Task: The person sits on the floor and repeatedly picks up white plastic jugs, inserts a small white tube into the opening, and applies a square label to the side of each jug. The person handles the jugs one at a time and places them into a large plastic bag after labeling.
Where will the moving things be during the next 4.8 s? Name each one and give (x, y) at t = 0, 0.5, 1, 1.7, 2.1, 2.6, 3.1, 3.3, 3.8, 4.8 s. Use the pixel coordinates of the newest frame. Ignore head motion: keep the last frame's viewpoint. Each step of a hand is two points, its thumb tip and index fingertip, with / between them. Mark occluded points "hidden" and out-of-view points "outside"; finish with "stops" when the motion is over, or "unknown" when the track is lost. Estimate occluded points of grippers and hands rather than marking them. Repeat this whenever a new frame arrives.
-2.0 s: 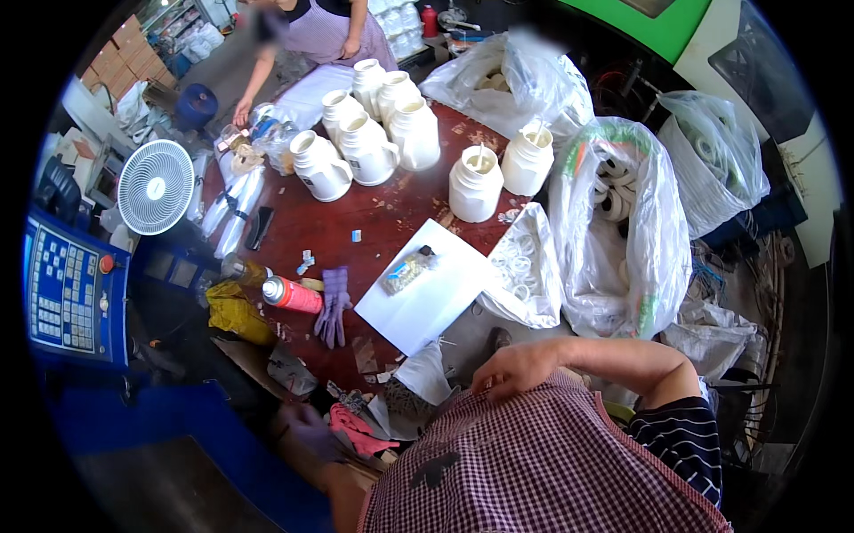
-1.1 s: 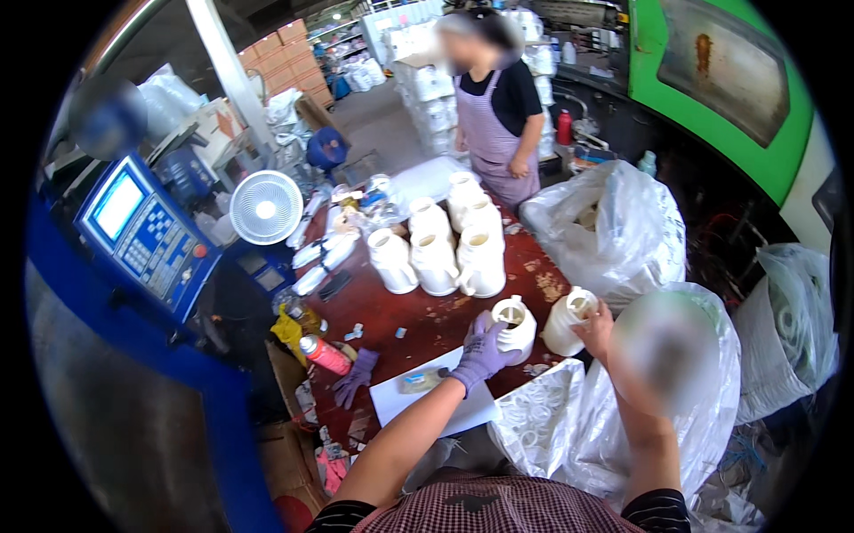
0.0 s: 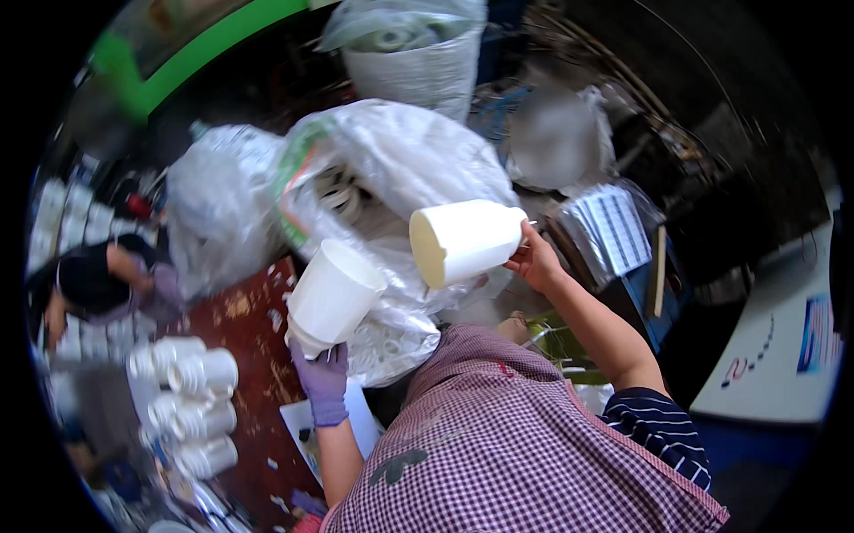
white plastic jug: (332, 296) (386, 209) (449, 147) (503, 155) (527, 136) (510, 169) (503, 166) (504, 169) (506, 146) (552, 177)
white plastic jug: (467, 241) (577, 243) (592, 209) (523, 173) (543, 151) (555, 175) (530, 189) (527, 190) (572, 159) (580, 159)
white woven sack: (558, 137) (558, 137) (558, 137) (558, 137) (558, 137) (558, 137) (558, 137) (558, 137) (558, 137) (570, 163)
left hand: (289, 338)/(310, 327) (337, 229)/(352, 226) (419, 134)/(413, 141) (532, 159)/(513, 139) (544, 136)/(532, 125) (526, 157)/(517, 157) (511, 155)/(506, 154) (513, 157)/(509, 156) (506, 123)/(500, 128) (518, 180)/(509, 186)
right hand: (530, 221)/(511, 231) (610, 239)/(603, 251) (605, 204)/(613, 207) (534, 170)/(542, 161) (556, 140)/(563, 135) (541, 149)/(544, 145) (521, 148)/(523, 149) (522, 149)/(525, 151) (576, 142)/(581, 142) (611, 178)/(619, 180)

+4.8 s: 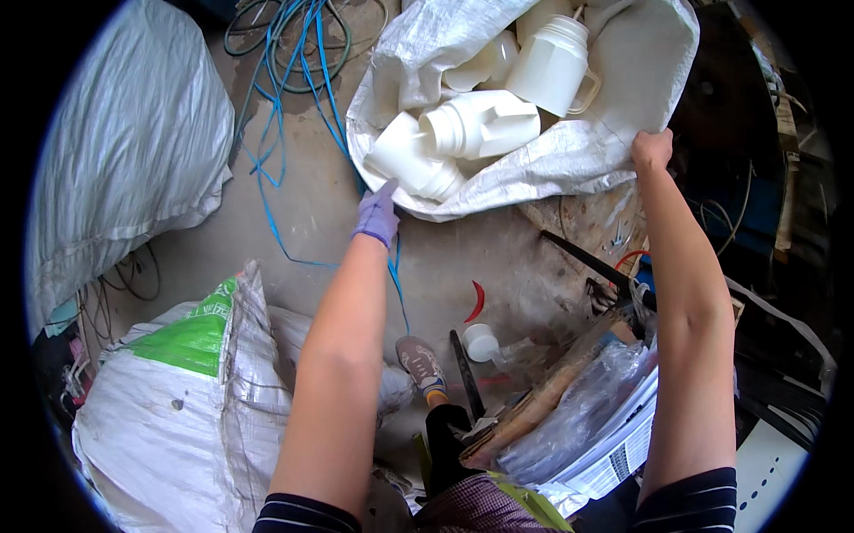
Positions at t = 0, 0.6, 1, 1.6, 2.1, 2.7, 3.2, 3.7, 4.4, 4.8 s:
white woven sack: (527, 107) (388, 53) (295, 274) (328, 254) stops
white bag of plastic sticks: hidden hidden hidden hidden (434, 523) (434, 523) (434, 523) (428, 530) (426, 525) (415, 509)
left hand: (392, 178)/(382, 184) (96, 193)/(114, 157) (130, 390)/(139, 357) outside outside outside outside outside outside (374, 527)/(375, 523)

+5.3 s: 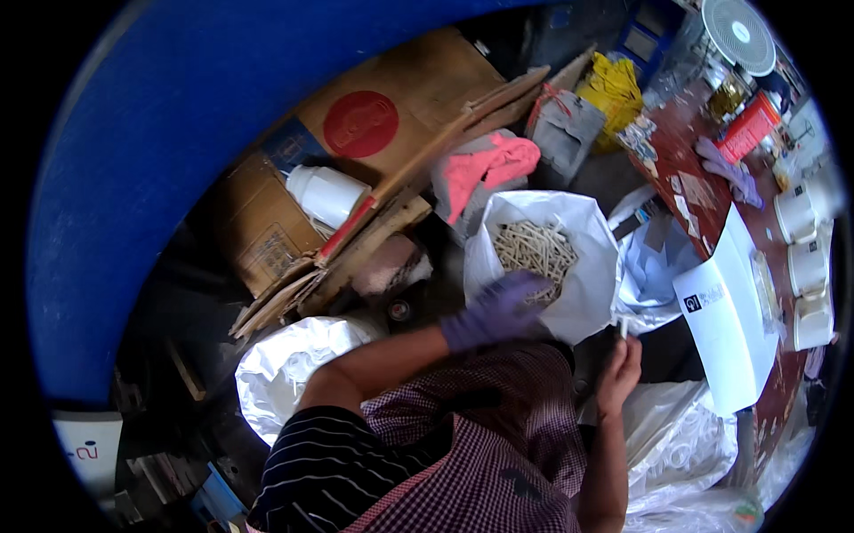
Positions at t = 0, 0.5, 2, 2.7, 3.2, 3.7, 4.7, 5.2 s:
white plastic jug: (327, 195) (334, 209) hidden outside hidden hidden hidden hidden
white plastic jug: hidden (391, 150) (391, 150) (391, 150) (391, 150) (396, 149) (580, 221) (650, 388)
left hand: (536, 305)/(543, 279) (295, 177)/(284, 186) (644, 373)/(650, 362) (610, 356)/(618, 352) (533, 300)/(540, 289) (381, 144)/(366, 135) (514, 178)/(534, 188) (595, 332)/(604, 323)
right hand: (617, 345)/(617, 339) (589, 391)/(597, 380) outside outside outside (560, 489)/(565, 477) (591, 437)/(620, 407) (659, 444)/(653, 429)

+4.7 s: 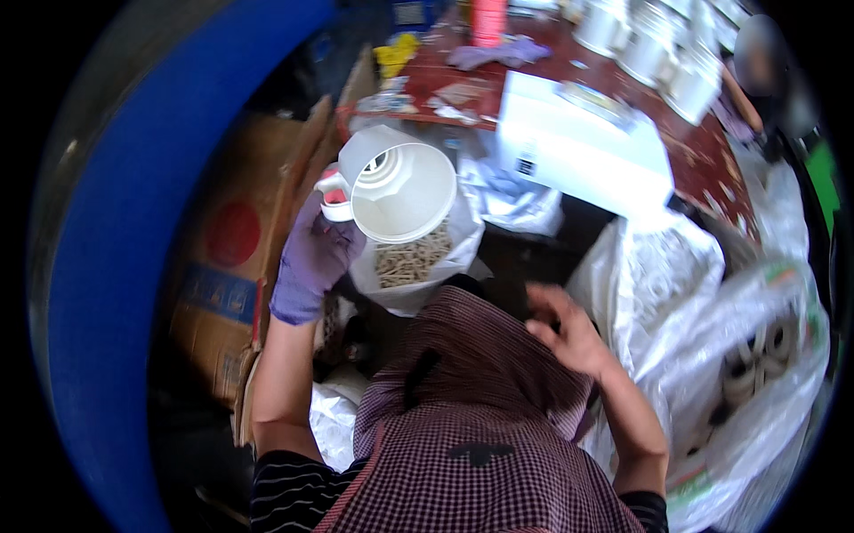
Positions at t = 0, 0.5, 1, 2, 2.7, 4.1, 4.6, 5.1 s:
white plastic jug: (395, 184) (581, 260) (533, 292) (463, 279) (493, 357) (524, 329) (497, 317) (488, 328)
left hand: (316, 194)/(339, 189) (457, 248)/(472, 238) (468, 264)/(482, 249) (399, 271)/(425, 264) (434, 398)/(521, 318) (506, 370)/(543, 274) (510, 361)/(534, 268) (496, 376)/(504, 282)
right hand: (533, 327)/(537, 287) (612, 291)/(598, 284) (564, 311)/(554, 301) (540, 152)/(542, 139) (473, 404)/(466, 380) (536, 355)/(540, 341) (518, 337)/(523, 328) (603, 260)/(599, 257)

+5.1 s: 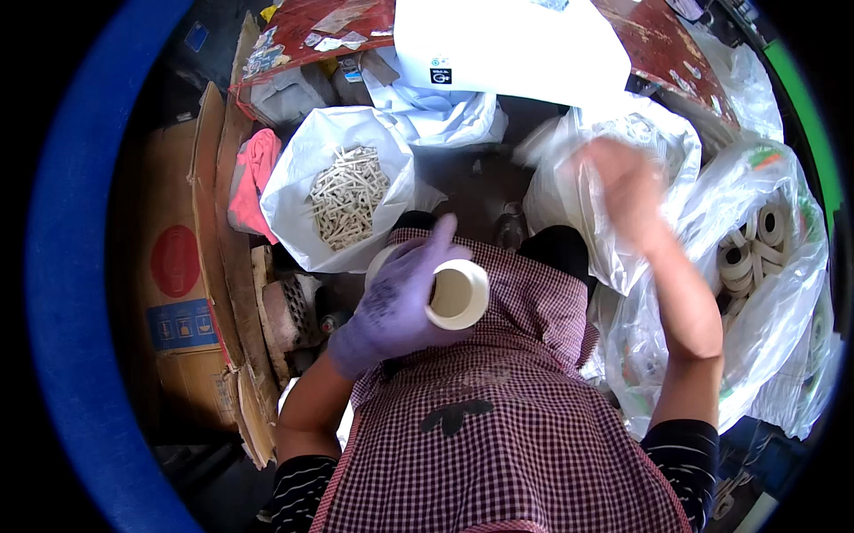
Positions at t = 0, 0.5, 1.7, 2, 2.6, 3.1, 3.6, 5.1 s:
white plastic jug: (440, 288) (421, 268) (474, 239) (446, 241) (456, 261) (470, 254) (488, 288) (442, 247)
small translucent ring: hidden hidden (503, 221) (496, 198) hidden hidden hidden hidden
round white jug base: hidden hidden hidden hidden hidden hidden (689, 345) (551, 231)
left hand: (470, 328)/(451, 218) (456, 308)/(384, 205) (492, 271)/(462, 193) (476, 271)/(430, 195) (496, 300)/(473, 224) (449, 256)/(411, 179) (447, 267)/(442, 227) (433, 304)/(394, 260)
right hand: (568, 170)/(562, 166) (424, 138)/(419, 113) (504, 207)/(496, 195) (487, 231)/(484, 214) (483, 278)/(473, 267) (538, 271)/(525, 248) (679, 334)/(689, 341) (572, 238)/(566, 211)

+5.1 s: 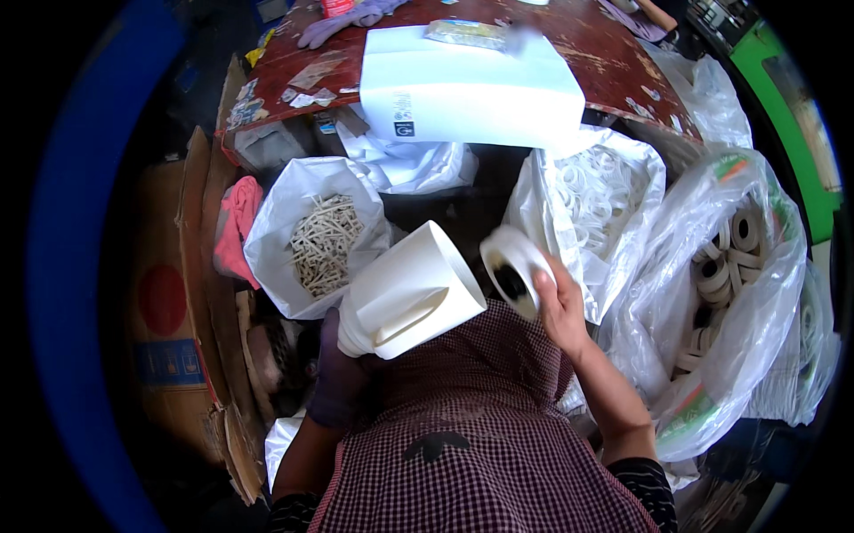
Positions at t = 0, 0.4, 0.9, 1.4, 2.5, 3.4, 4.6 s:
white plastic jug: (411, 293) (441, 295) (455, 274) (466, 277) (473, 317) (456, 305) (456, 306)
round white jug base: (515, 270) (511, 260) (536, 217) (539, 237) (471, 265) (459, 261) (460, 261)
black and white label: (403, 119) (403, 119) (403, 119) (403, 119) (403, 119) (408, 111) (470, 332)
left hand: (405, 347)/(367, 307) (413, 342)/(384, 302) (396, 347)/(342, 286) (375, 289)/(417, 267) (424, 287)/(424, 269) (417, 300)/(406, 276) (471, 357)/(467, 350)
right hand: (535, 275)/(529, 250) (516, 296)/(519, 251) (568, 239)/(545, 208) (545, 312)/(532, 264) (507, 221)/(489, 256) (419, 100)/(421, 91) (480, 311)/(482, 309)

